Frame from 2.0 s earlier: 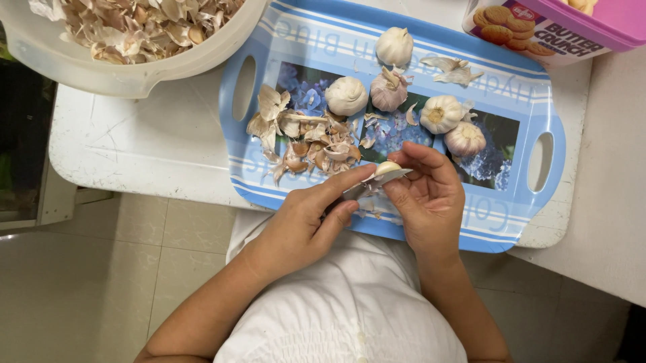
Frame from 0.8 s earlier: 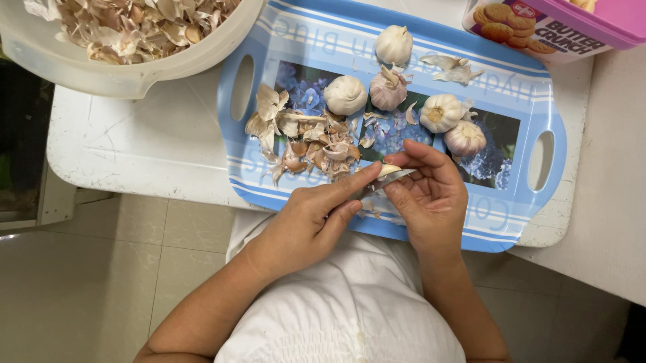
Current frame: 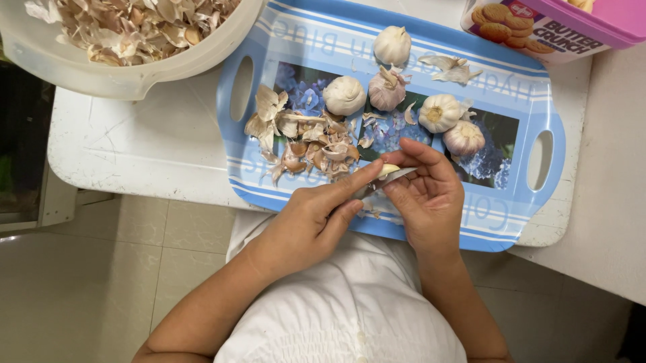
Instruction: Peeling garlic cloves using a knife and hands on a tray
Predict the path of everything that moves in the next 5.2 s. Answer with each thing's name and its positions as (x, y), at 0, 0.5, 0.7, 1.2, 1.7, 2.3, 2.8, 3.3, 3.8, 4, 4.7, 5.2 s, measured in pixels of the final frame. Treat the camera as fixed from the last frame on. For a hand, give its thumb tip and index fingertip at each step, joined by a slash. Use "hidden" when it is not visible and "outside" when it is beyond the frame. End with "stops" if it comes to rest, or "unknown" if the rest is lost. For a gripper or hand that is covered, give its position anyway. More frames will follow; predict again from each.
small knife with dark green handle: (373, 186) (379, 185) (379, 183) (372, 186) (354, 182) (377, 188) (367, 193) (345, 174) (354, 178) (331, 162) (271, 180) (255, 168)
pale yellow garlic clove: (389, 170) (392, 171) (392, 173) (390, 169) (387, 176) (391, 171) (390, 172) (396, 176) (382, 184) (395, 184) hidden hidden
pile of dry garlic skins: (304, 138) (304, 138) (304, 138) (304, 138) (304, 138) (304, 138) (304, 138) (304, 138) (304, 138) (304, 138) (304, 138) (274, 129)
left hand: (361, 200)/(386, 161) (366, 199)/(393, 163) (359, 197)/(386, 165) (360, 197)/(386, 160) (354, 192)/(376, 157) (364, 203)/(386, 166) (357, 206)/(375, 162) (346, 187)/(365, 152) (353, 187)/(378, 150) (329, 172)/(346, 135) (281, 149)/(281, 107) (252, 141)/(246, 101)
right hand: (385, 186)/(409, 142) (386, 187)/(409, 145) (388, 187)/(411, 143) (384, 184)/(409, 142) (386, 186)/(406, 142) (391, 186)/(413, 144) (395, 183)/(411, 144) (403, 184)/(411, 145) (387, 190)/(390, 147) (403, 191)/(409, 142) (382, 163)/(376, 106) (320, 145)/(304, 140)

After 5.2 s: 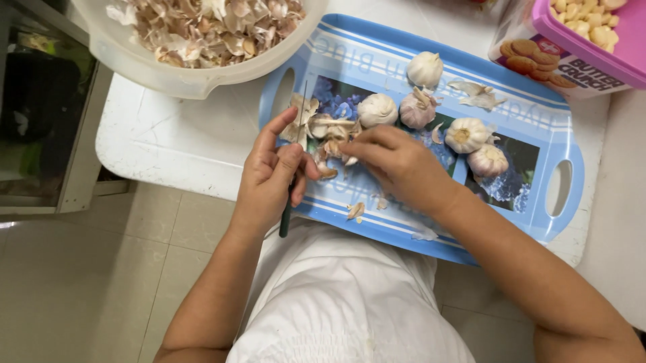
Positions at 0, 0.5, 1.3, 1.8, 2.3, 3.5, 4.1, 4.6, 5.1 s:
small knife with dark green handle: (294, 171) (283, 188) (276, 191) (270, 156) (283, 179) (387, 163) (440, 184) (422, 187) (424, 192)
pile of dry garlic skins: (329, 135) (295, 119) (324, 57) hidden hidden hidden hidden hidden hidden
purple-tinged garlic bulb: (488, 161) (488, 161) (488, 161) (488, 161) (488, 161) (483, 164) (448, 176) (433, 174) (447, 177)
left hand: (295, 146)/(292, 109) (284, 147)/(282, 109) (281, 151)/(285, 111) (278, 148)/(280, 108) (288, 150)/(288, 111) (373, 176)/(386, 141) (406, 205)/(438, 179) (383, 200)/(416, 180) (405, 204)/(436, 179)
right hand: (356, 155)/(341, 149) (291, 170)/(279, 134) (341, 27)/(342, 28) unknown

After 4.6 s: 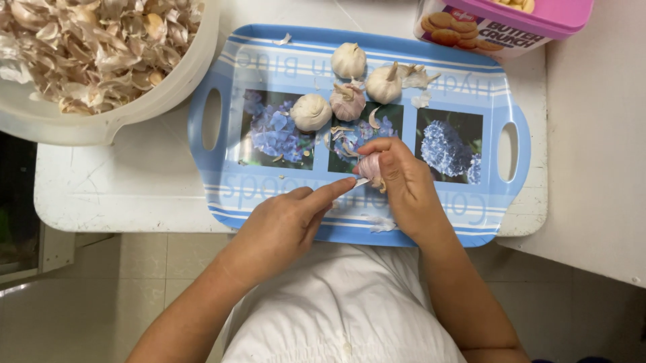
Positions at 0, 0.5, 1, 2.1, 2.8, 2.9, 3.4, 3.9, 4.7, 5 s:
small knife with dark green handle: (351, 188) (351, 193) (354, 193) (355, 165) (325, 151) (331, 144) (351, 139) stops
purple-tinged garlic bulb: (373, 168) (386, 168) (388, 171) (365, 183) (383, 166) (391, 166) (374, 178) (366, 194) (350, 185) (343, 192)
left hand: (322, 205)/(352, 180) (343, 206)/(366, 175) (344, 205)/(368, 177) (354, 173)/(351, 163) (344, 161)/(337, 129) (335, 167)/(335, 133) (366, 169)/(376, 151) (358, 183)/(371, 158) (360, 173)/(349, 175) (351, 175)/(355, 169)
right hand: (384, 150)/(359, 152) (417, 138)/(378, 145) (415, 137)/(376, 149) (390, 149)/(357, 158) (421, 145)/(372, 142) (430, 146)/(379, 140) (413, 144)/(360, 155) (392, 143)/(355, 181) (378, 154)/(347, 164) (374, 153)/(347, 166)

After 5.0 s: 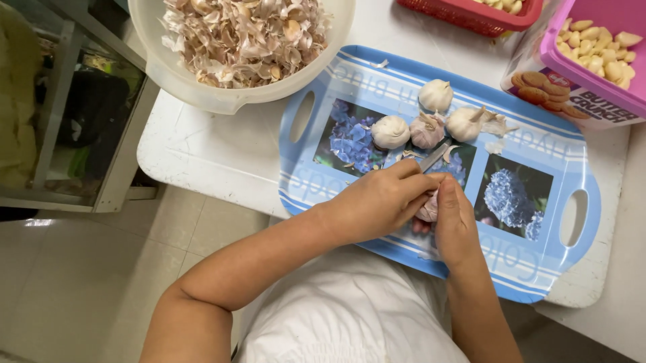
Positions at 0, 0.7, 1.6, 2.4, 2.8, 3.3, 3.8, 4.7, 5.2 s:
purple-tinged garlic bulb: (429, 204) (429, 186) (429, 180) (432, 180) (434, 186) (446, 189) (461, 190) (432, 172) (423, 183)
pink piece of garlic skin: hidden hidden hidden hidden (400, 165) (421, 191) (396, 153) hidden hidden
left hand: (425, 194)/(431, 189) (415, 167)/(426, 153) (413, 174)/(421, 165) (418, 181)/(427, 181) (415, 168)/(417, 164) (425, 196)/(428, 193) (391, 166)/(412, 146) (427, 182)/(427, 139) (409, 186)/(422, 163)
right hand: (449, 180)/(414, 187) (446, 185)/(425, 164) (424, 198)/(441, 156) (434, 198)/(445, 158) (420, 204)/(455, 184) (443, 194)/(450, 166) (469, 189)/(476, 171) (451, 173)/(441, 146) (429, 186)/(429, 163)

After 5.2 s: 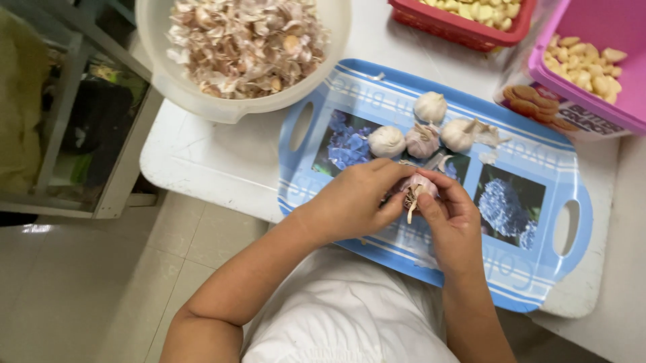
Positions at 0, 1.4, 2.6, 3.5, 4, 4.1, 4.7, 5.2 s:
purple-tinged garlic bulb: (418, 192) (414, 194) (420, 193) (431, 198) (424, 195) (422, 196) (415, 198) (413, 201)
left hand: (403, 195)/(416, 173) (399, 190)/(411, 173) (410, 185)/(415, 177) (270, 47)/(249, 33) (416, 213)/(432, 176) (414, 207)/(429, 177) (395, 197)/(417, 171) (391, 197)/(418, 172)
right hand: (424, 195)/(424, 173) (416, 198)/(420, 172) (425, 201)/(426, 171) (445, 207)/(437, 182) (437, 207)/(434, 182) (436, 207)/(432, 181) (411, 210)/(424, 186) (411, 216)/(424, 190)

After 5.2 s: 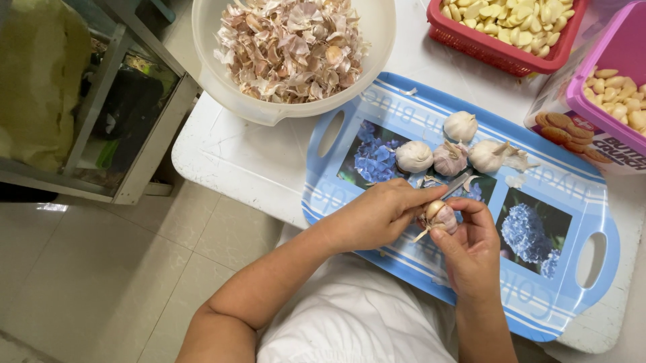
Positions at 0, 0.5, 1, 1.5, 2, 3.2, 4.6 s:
purple-tinged garlic bulb: (439, 217) (436, 218) (444, 206) (440, 206) (450, 203) (458, 228) (447, 214)
left hand: (417, 211)/(448, 188) (413, 213)/(443, 193) (431, 216)/(442, 187) (419, 196)/(432, 188) (439, 195)/(450, 182) (380, 115)/(389, 109) (435, 218)/(439, 209)
right hand: (436, 232)/(451, 207) (428, 232)/(447, 210) (454, 209)/(455, 194) (434, 220)/(461, 202) (442, 215)/(458, 197) (486, 232)/(462, 200) (441, 220)/(450, 200)

